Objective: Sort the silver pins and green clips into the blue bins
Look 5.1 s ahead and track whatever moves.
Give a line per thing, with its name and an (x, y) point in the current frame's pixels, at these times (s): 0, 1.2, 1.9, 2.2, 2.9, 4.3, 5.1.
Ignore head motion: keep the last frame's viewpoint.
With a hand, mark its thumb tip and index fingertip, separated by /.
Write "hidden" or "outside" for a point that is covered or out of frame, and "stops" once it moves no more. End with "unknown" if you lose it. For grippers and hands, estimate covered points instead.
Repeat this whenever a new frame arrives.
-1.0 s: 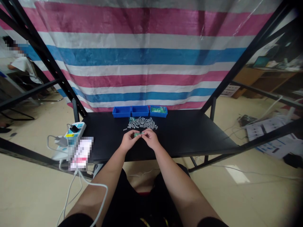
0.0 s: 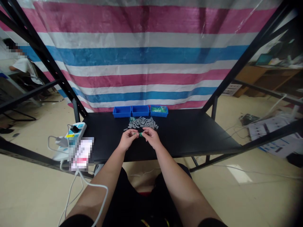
small clear bag of green clips: (141, 134) (141, 134) (155, 108) (154, 109) hidden hidden hidden
small clear bag of green clips: (132, 119) (132, 119) (132, 119) (132, 119) (132, 119) (142, 133) (141, 133)
right hand: (142, 134)/(143, 130) (143, 133)/(144, 133) (156, 106)/(158, 107) (155, 109)/(155, 109) (152, 110)/(151, 111) (145, 128)/(144, 130) (145, 130)/(144, 131)

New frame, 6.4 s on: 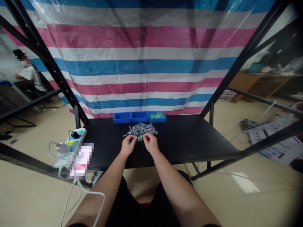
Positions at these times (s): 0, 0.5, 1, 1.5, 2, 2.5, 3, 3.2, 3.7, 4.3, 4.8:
right hand: (144, 136)/(143, 138) (142, 138)/(141, 137) (142, 139)/(141, 140) (140, 140)/(141, 138) (140, 141)/(140, 141) (141, 139)/(141, 140) (141, 137)/(141, 137) (143, 135)/(143, 136) (141, 137)/(141, 139) stops

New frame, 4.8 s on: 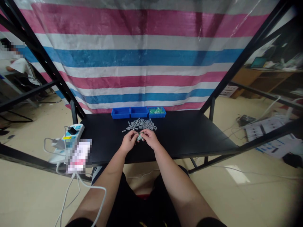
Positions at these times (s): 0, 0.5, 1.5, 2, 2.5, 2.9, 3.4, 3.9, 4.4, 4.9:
small clear bag of green clips: (139, 137) (139, 135) (140, 135) (139, 135) (139, 135) (139, 134) (138, 134) (148, 127) (157, 109) (156, 111)
right hand: (140, 134)/(140, 133) (143, 133)/(142, 134) (141, 136)/(140, 133) (139, 134)/(141, 135) (141, 133)/(142, 134) (140, 134)/(141, 133) (140, 134)/(142, 134) (150, 126)/(152, 126) (160, 110)/(158, 110) (159, 112)/(157, 112)

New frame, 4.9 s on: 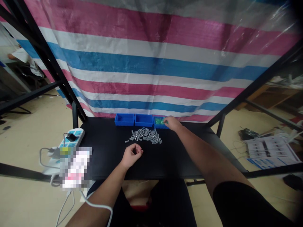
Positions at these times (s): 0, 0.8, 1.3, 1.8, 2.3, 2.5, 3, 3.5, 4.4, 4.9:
blue bin of green clips: (162, 122) (162, 122) (186, 133) (203, 143) (180, 127) (178, 122) stops
blue plastic bin: (144, 120) (144, 120) (144, 120) (144, 120) (144, 120) (144, 120) (144, 121) (175, 135) stops
blue plastic bin: (125, 120) (125, 120) (125, 120) (125, 120) (125, 120) (125, 120) (125, 120) (125, 120) (126, 120) (118, 124)
left hand: (143, 151)/(140, 151) (143, 151)/(140, 151) (143, 151)/(140, 151) (143, 151)/(140, 151) (143, 150)/(140, 151) (143, 150)/(140, 151) (142, 150)/(140, 151) (142, 150)/(140, 151) (128, 125)/(132, 119) (119, 129)/(118, 128)
right hand: (165, 123)/(164, 123) (166, 127)/(166, 124) (192, 140)/(191, 137) (207, 152)/(207, 149) (184, 132)/(185, 131) (179, 125)/(181, 123) (149, 124)/(149, 122) (182, 142)/(181, 140) stops

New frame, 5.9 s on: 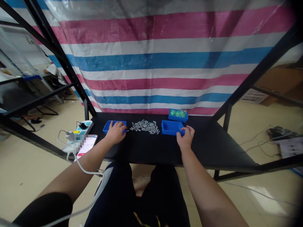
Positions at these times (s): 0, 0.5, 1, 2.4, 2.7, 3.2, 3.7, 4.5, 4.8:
silver pin: (127, 131) (130, 129) (132, 128) hidden hidden hidden (117, 129) stops
silver pin: hidden hidden hidden hidden hidden (133, 127) (133, 127) (119, 122) (119, 125)
left hand: (124, 132)/(126, 128) (128, 131)/(130, 130) (132, 130)/(132, 129) (120, 134)/(120, 130) (126, 133)/(126, 128) (130, 129)/(134, 130) (131, 131)/(135, 130) (120, 123)/(120, 123) (120, 125)/(120, 126)
right hand: (180, 133)/(181, 130) (180, 132)/(182, 130) (180, 131)/(182, 130) (185, 131)/(188, 131) stops

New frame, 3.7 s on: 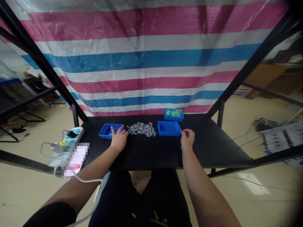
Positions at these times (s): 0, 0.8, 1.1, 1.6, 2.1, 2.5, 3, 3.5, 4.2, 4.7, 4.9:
silver pin: (128, 131) (112, 128) (113, 130) (111, 133) stops
silver pin: hidden hidden hidden (148, 136) (148, 136) (145, 142) (132, 146) (116, 136) (116, 130) (116, 130) (116, 133)
silver pin: hidden hidden hidden hidden hidden hidden hidden (153, 135) (153, 136) (153, 136) (146, 139)
left hand: (125, 136)/(131, 134) (113, 129)/(113, 128) (114, 130)/(114, 131) (125, 144)/(127, 144) (125, 146)/(127, 145) (127, 146)/(128, 145) (128, 148)/(129, 147) (116, 137)/(116, 137) (115, 130)/(114, 129) (117, 129)/(118, 129) (130, 142)/(132, 138)
right hand: (182, 131)/(183, 131) (182, 131)/(184, 131) (182, 131)/(184, 131) (182, 131)/(184, 132) (150, 144)/(148, 136) (147, 143)/(145, 141) (137, 146)/(135, 144) (153, 139)/(154, 134) (155, 140)/(153, 139) (154, 139)/(152, 138) (147, 142)/(146, 141)

